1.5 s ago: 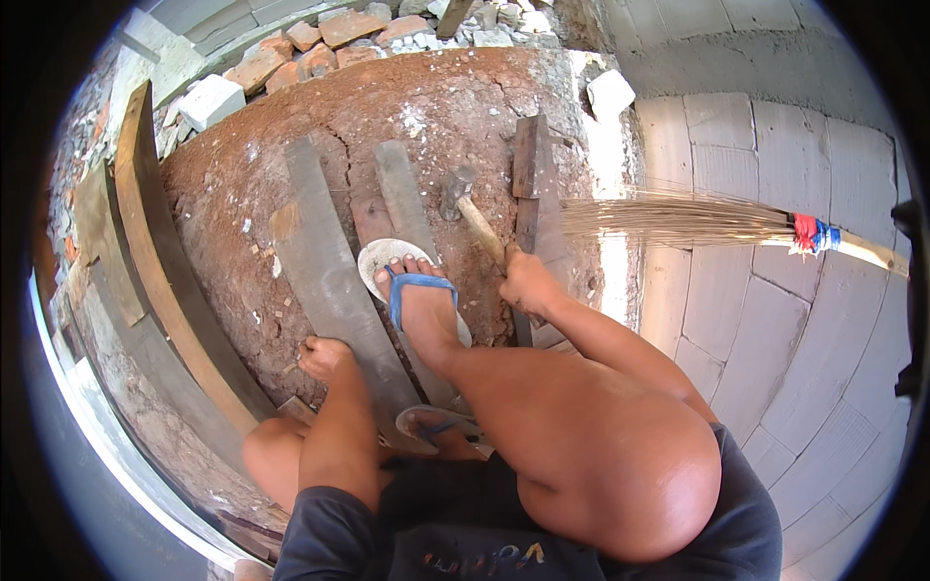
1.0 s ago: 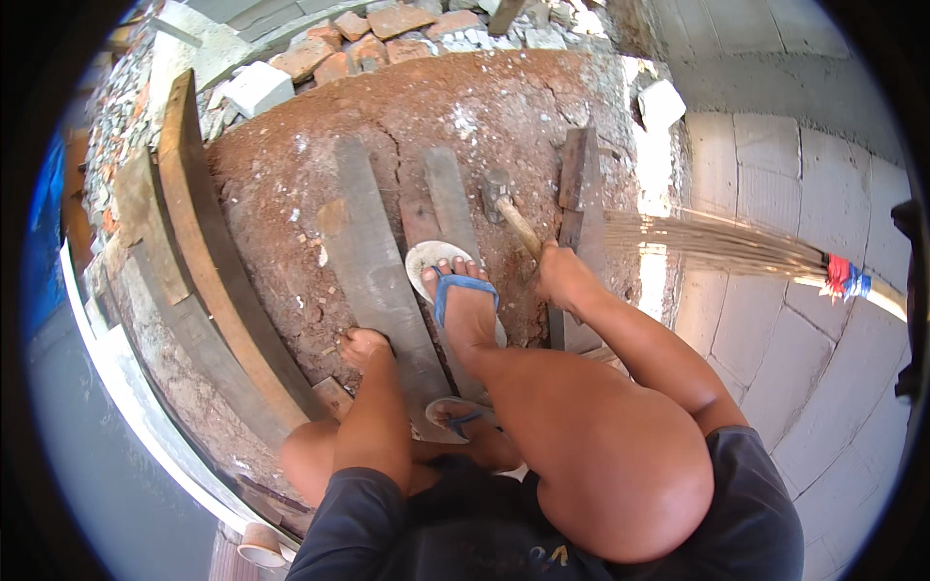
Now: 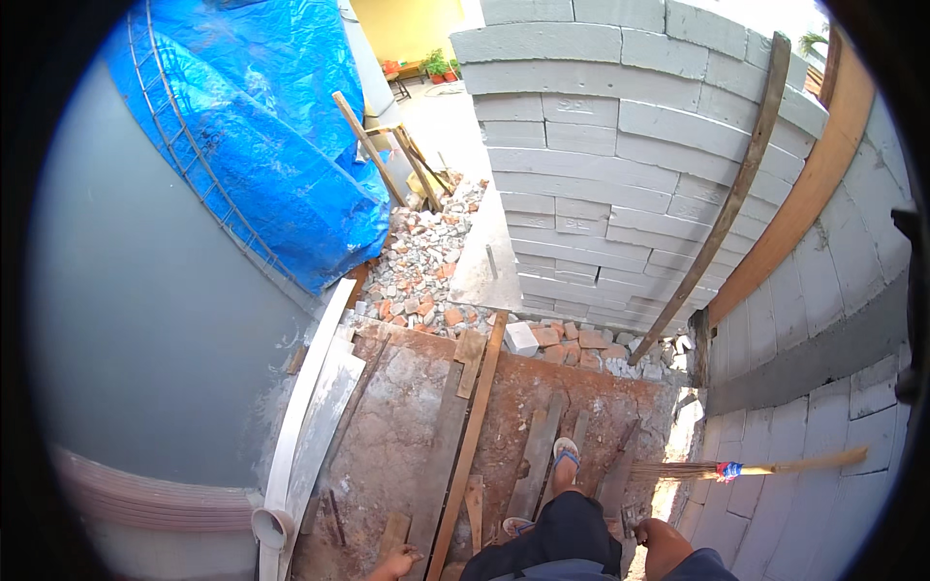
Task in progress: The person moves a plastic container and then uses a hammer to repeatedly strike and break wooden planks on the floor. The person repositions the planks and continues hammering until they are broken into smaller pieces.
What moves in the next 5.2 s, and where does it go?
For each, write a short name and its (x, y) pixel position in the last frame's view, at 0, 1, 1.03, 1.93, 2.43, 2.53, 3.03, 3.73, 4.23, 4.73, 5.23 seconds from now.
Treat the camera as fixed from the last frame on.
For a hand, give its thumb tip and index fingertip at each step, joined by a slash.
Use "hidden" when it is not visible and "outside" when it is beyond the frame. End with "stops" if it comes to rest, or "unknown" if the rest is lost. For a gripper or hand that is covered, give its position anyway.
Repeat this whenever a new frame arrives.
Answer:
hammer with wooden handle: (629, 535) hidden hidden (418, 468) (405, 489) (403, 493) (391, 512) outside outside outside outside
left hand: (418, 557)/(410, 553) outside outside outside outside outside (594, 571)/(594, 568) outside outside unknown
right hand: (635, 548)/(637, 546) (576, 401)/(579, 396) (570, 398)/(572, 392) (428, 449)/(426, 442) (402, 480)/(399, 472) (398, 486)/(395, 478) (396, 496)/(392, 488) (405, 558)/(402, 553) outside outside outside

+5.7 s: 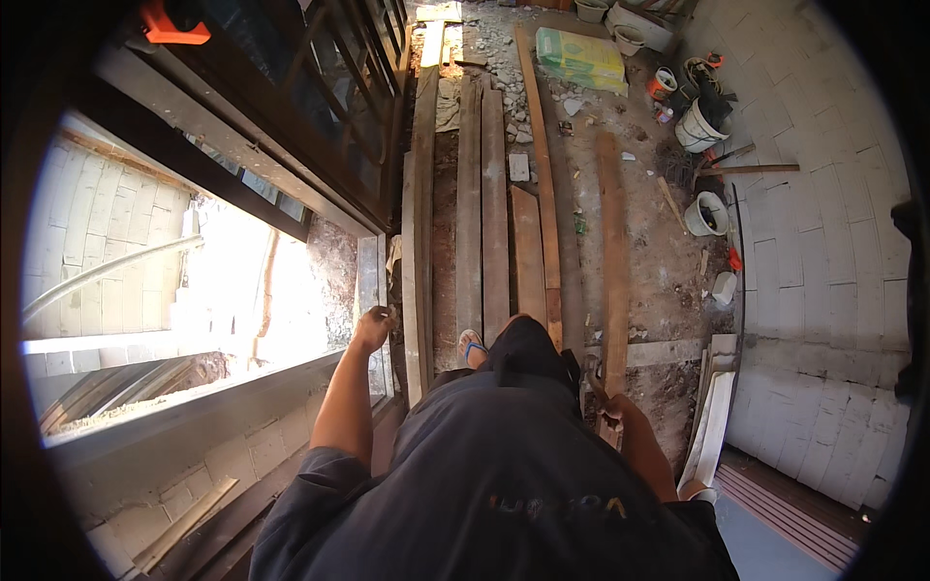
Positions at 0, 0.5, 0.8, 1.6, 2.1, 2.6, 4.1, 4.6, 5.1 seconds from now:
hammer with wooden handle: (602, 402) (603, 266) (596, 196) (552, 21) (507, 56) (501, 71) (507, 70) stops
left hand: (391, 321)/(388, 314) (352, 275)/(351, 276) (369, 196)/(366, 198) (402, 21)/(398, 22) (442, 41)/(440, 45) (410, 94)/(409, 104) (390, 124)/(390, 133) stops
right hand: (601, 409)/(601, 416) (589, 326)/(594, 334) (585, 192)/(591, 204) (545, 26)/(547, 31) (503, 60)/(506, 61) (495, 75)/(498, 77) stops

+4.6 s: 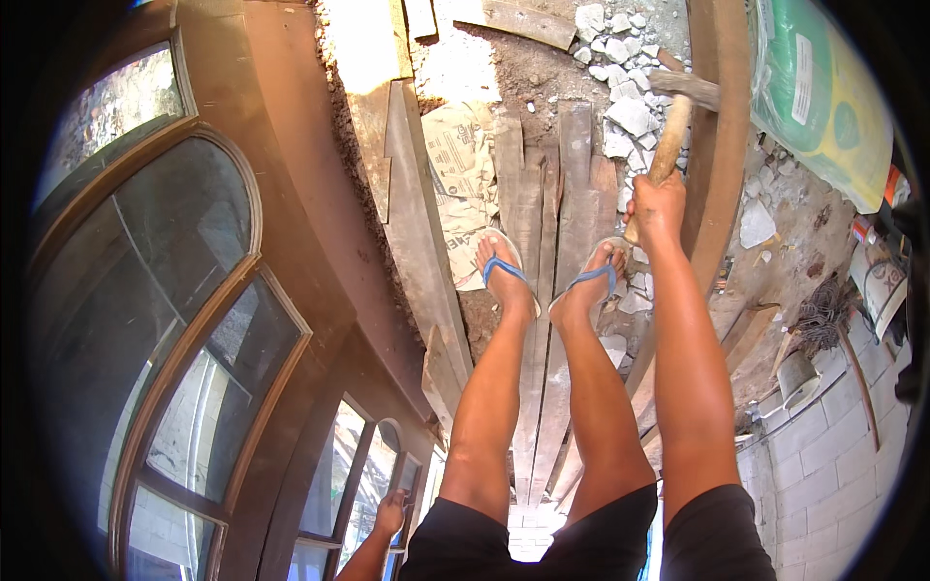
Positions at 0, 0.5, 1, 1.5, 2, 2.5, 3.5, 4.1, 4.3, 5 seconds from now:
hammer with wooden handle: (668, 144) (662, 140) (634, 173) (608, 182) (633, 183) (645, 174) (618, 201) (619, 267) (599, 297) (621, 277)
long grey wooden plank with split end: (533, 346) (533, 346) (533, 346) (533, 346) (533, 346) (533, 346) (533, 346) (533, 346) (533, 346) (521, 286)
left hand: (400, 488)/(407, 494) (394, 481)/(404, 485) (389, 477)/(399, 483) (387, 479)/(397, 483) (398, 484)/(408, 489) (397, 486)/(406, 490) (399, 476)/(408, 479) (413, 371)/(411, 356) (484, 213)/(475, 202) (524, 125)/(505, 108)
right hand: (636, 178)/(644, 178) (617, 176)/(627, 175) (596, 203)/(606, 204) (576, 212)/(582, 210) (589, 215)/(600, 210) (592, 211)/(608, 209) (592, 271)/(607, 254) (594, 292)/(603, 287) (575, 324)/(583, 315) (594, 328)/(603, 318)

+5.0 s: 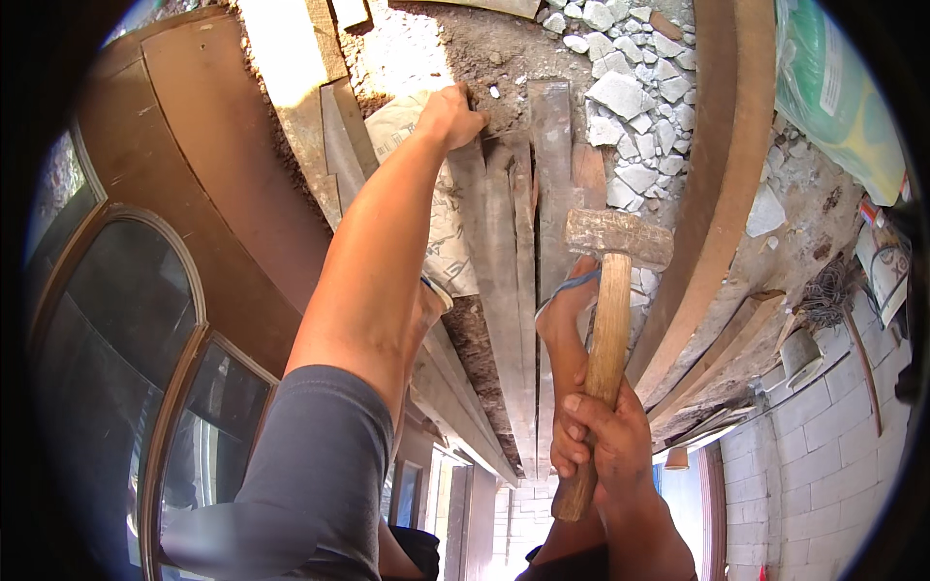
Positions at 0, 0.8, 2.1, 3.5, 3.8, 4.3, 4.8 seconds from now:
hammer with wooden handle: (609, 331) (601, 239) (579, 175) (628, 157) (521, 194) (524, 191) (498, 208)
long grey wooden plank with split end: (503, 290) (488, 288) (467, 308) stops
left hand: (488, 114)/(464, 94) (462, 119)/(445, 106) (484, 455)/(479, 419) (497, 448)/(502, 412) (488, 442)/(493, 405) stops
right hand: (571, 402)/(584, 381) (579, 262)/(587, 268) (541, 205)/(557, 204) (585, 171)/(594, 173) (500, 226)/(510, 218) (510, 220)/(518, 214) (499, 243)/(508, 224)

